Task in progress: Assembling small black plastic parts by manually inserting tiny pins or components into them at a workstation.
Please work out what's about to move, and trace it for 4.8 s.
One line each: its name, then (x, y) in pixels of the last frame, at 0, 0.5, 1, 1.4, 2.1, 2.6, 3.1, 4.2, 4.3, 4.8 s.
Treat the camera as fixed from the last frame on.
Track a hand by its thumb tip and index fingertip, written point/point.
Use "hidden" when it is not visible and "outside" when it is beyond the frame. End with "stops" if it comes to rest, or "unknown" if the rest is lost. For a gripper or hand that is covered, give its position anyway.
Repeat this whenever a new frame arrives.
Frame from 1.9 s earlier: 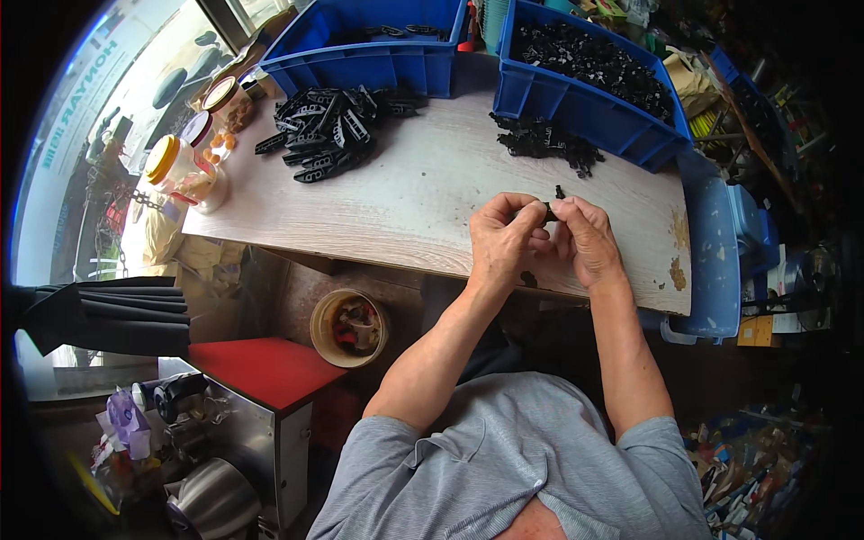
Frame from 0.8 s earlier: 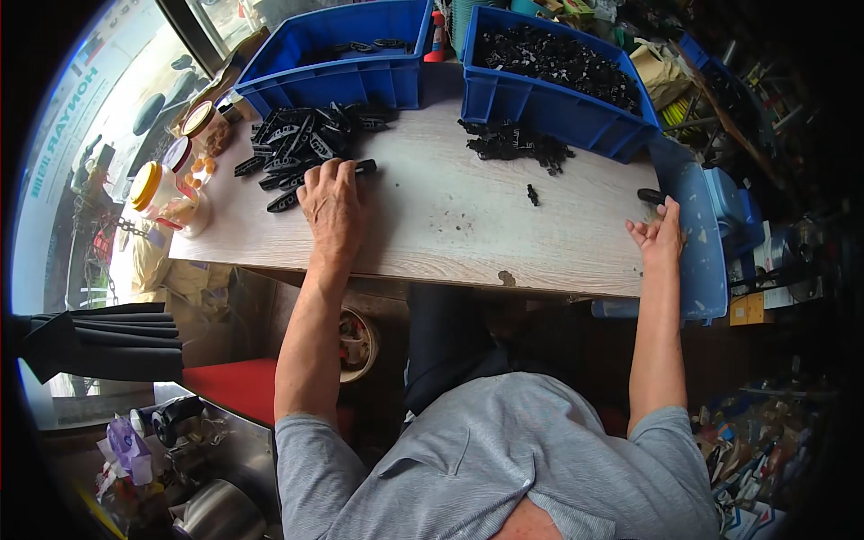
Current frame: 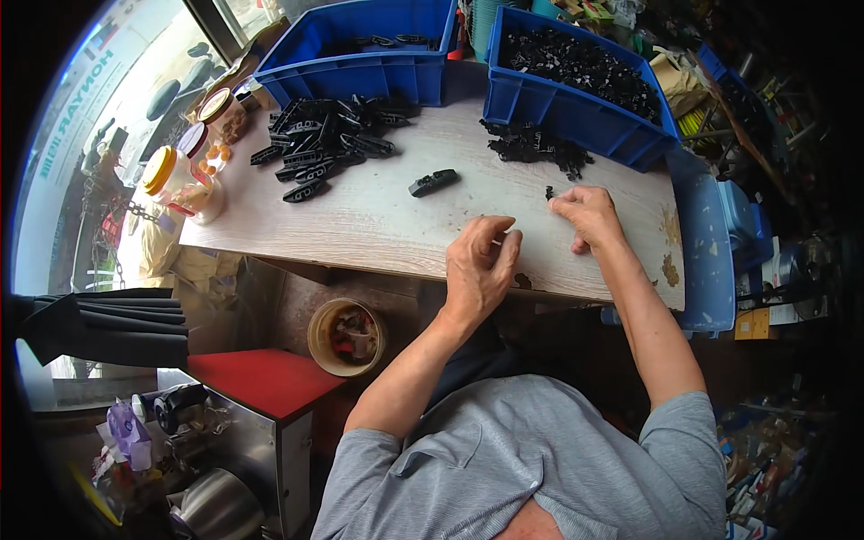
black oblong plastic housing: (433, 182) (433, 182) (433, 182) (443, 184) (487, 213) (511, 220) (500, 222) (680, 194) hidden hidden
black oblong plastic housing: (306, 190) (306, 190) (306, 190) (306, 190) (306, 190) (306, 190) (306, 190) (353, 184) (378, 184) (429, 185)
small black insert with spring: (549, 193) (554, 215) (541, 207) (540, 214) (532, 207) (519, 213) hidden hidden hidden hidden
left hand: (514, 235)/(509, 223) (545, 215)/(546, 201) (534, 203)/(535, 208) (452, 192)/(432, 175) (492, 222)/(483, 209) (527, 226)/(520, 212) (494, 216)/(496, 218) (350, 195)/(345, 172) (370, 193)/(365, 170) (431, 186)/(418, 161)
right hand: (551, 202)/(558, 207) (562, 207)/(560, 223) (550, 207)/(547, 207) (552, 208)/(552, 212) (550, 204)/(547, 205) (532, 209)/(530, 206) (514, 214)/(515, 225) (659, 195)/(655, 206) (638, 189)/(637, 198) (567, 169)/(573, 174)

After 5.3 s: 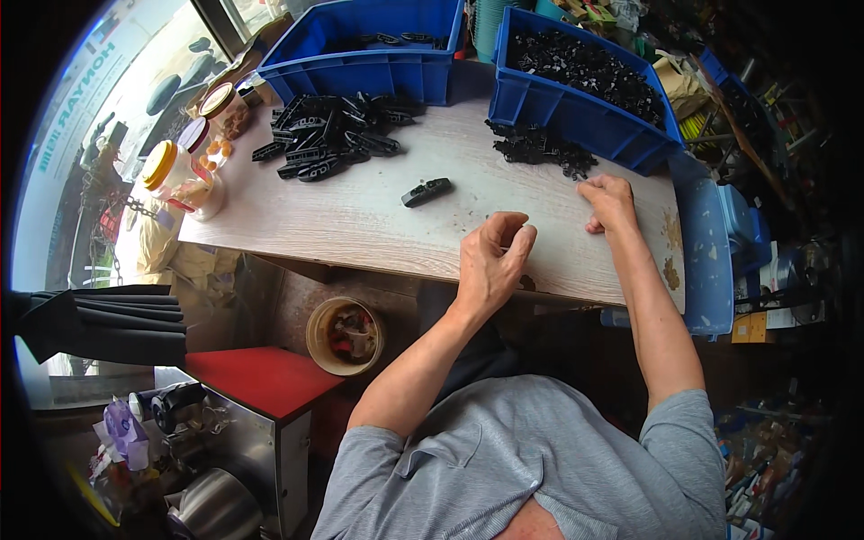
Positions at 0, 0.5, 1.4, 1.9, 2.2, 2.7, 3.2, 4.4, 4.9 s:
black oblong plastic housing: (427, 192) (427, 192) (427, 192) (497, 211) (517, 218) (511, 221) (510, 221) (676, 197) hidden
black oblong plastic housing: (321, 170) (321, 170) (321, 170) (321, 170) (321, 170) (321, 170) (321, 170) (380, 172) (458, 186)
small black insert with spring: (581, 180) (558, 209) (545, 205) (537, 204) (527, 212) (520, 214) hidden hidden hidden
left hand: (528, 228)/(520, 220) (554, 193)/(549, 199) (453, 191)/(441, 170) (498, 219)/(490, 204) (529, 226)/(522, 214) (522, 225)/(518, 217) (506, 215)/(506, 220) (380, 181)/(379, 159) (446, 197)/(434, 180)
right hand: (577, 184)/(582, 188) (559, 209)/(562, 210) (556, 207)/(555, 207) (551, 206)/(547, 205) (541, 210)/(539, 208) (532, 215)/(530, 213) (524, 206)/(523, 218) (685, 200)/(675, 209) (599, 173)/(600, 175)

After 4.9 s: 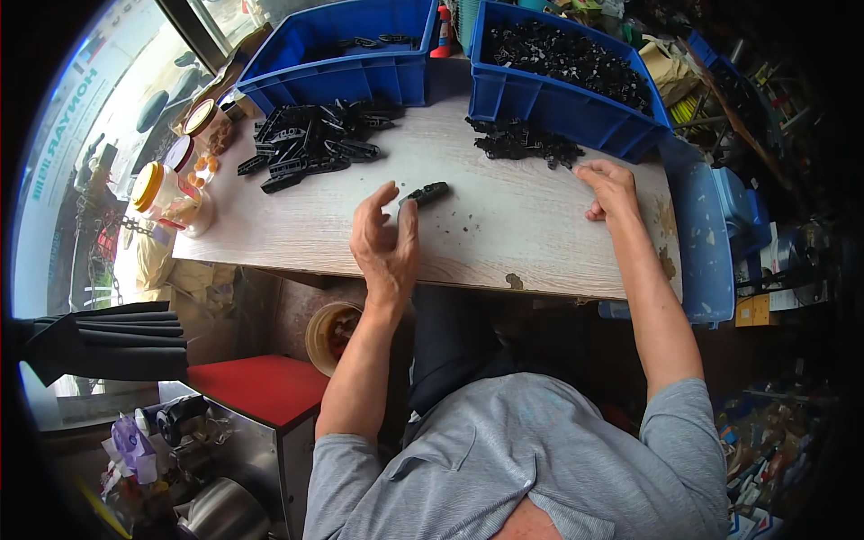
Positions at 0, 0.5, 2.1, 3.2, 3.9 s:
black oblong plastic housing: (428, 193) (428, 193) hidden (502, 220) (483, 234)
small black insert with spring: hidden (566, 161) (496, 230) hidden hidden
left hand: (410, 206)/(397, 189) (428, 230)/(425, 221) (450, 216)/(435, 199) (495, 217)/(495, 215) (472, 228)/(475, 232)
right hand: (578, 167)/(580, 169) (567, 165)/(570, 165) (512, 225)/(511, 227) (509, 211)/(510, 209) (488, 219)/(501, 245)

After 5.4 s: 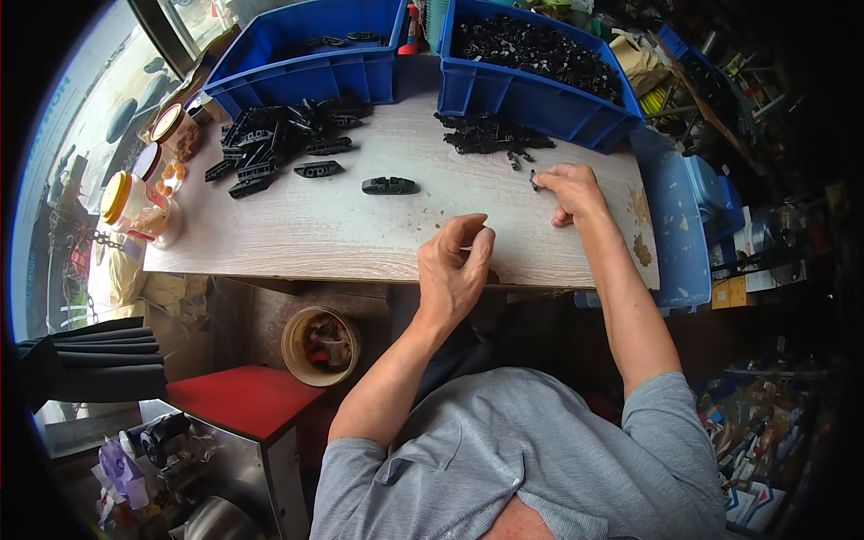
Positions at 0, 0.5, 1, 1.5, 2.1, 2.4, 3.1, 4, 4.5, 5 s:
black oblong plastic housing: (389, 185) (389, 185) (389, 185) (430, 204) (474, 214) (485, 219) (490, 226) hidden hidden hidden
black oblong plastic housing: (319, 169) (319, 169) (319, 169) (319, 169) (319, 169) (319, 169) (319, 169) (401, 184) (378, 196) (378, 196)
small black insert with spring: (535, 180) (516, 193) (501, 218) (496, 198) (485, 206) hidden hidden hidden hidden hidden
small black insert with spring: hidden hidden (511, 167) (511, 167) (511, 167) (511, 167) (511, 167) (511, 167) (494, 161) (480, 206)
left hand: (485, 232)/(480, 221) (516, 200)/(513, 195) (462, 210)/(453, 192) (433, 210)/(425, 197) (490, 218)/(486, 211) (472, 211)/(474, 216) (473, 220)/(471, 219) (400, 187)/(388, 161) (444, 238)/(440, 226) (477, 190)/(475, 196)
right hand: (536, 174)/(541, 180) (522, 199)/(521, 205) (514, 212)/(512, 214) (512, 195)/(507, 194) (498, 203)/(495, 201) (496, 205)/(493, 209) (501, 208)/(504, 231) (548, 167)/(549, 176) (500, 168)/(511, 170) (484, 208)/(490, 205)

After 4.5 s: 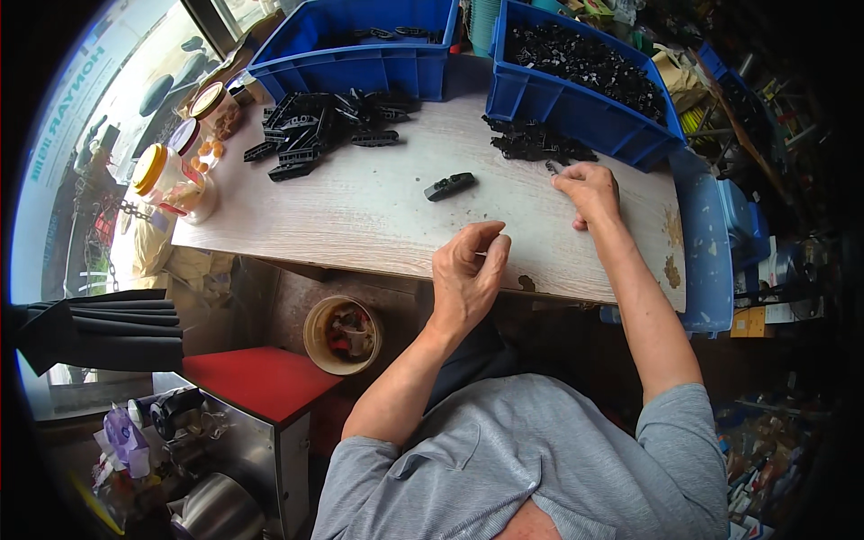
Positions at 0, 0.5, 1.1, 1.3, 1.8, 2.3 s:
black oblong plastic housing: (450, 186) (450, 186) (450, 186) (450, 186) (501, 198) (563, 223)
small black insert with spring: (553, 171) (543, 214) (531, 216) (533, 211) (545, 204) (555, 212)
left hand: (503, 241)/(499, 229) (537, 197)/(533, 203) (520, 204)/(525, 207) (490, 195)/(471, 179) (476, 213)/(472, 195) (540, 227)/(534, 214)
right hand: (555, 178)/(564, 181) (541, 215)/(546, 213) (534, 219)/(535, 213) (543, 213)/(542, 209) (555, 204)/(551, 204) (560, 211)/(554, 205)

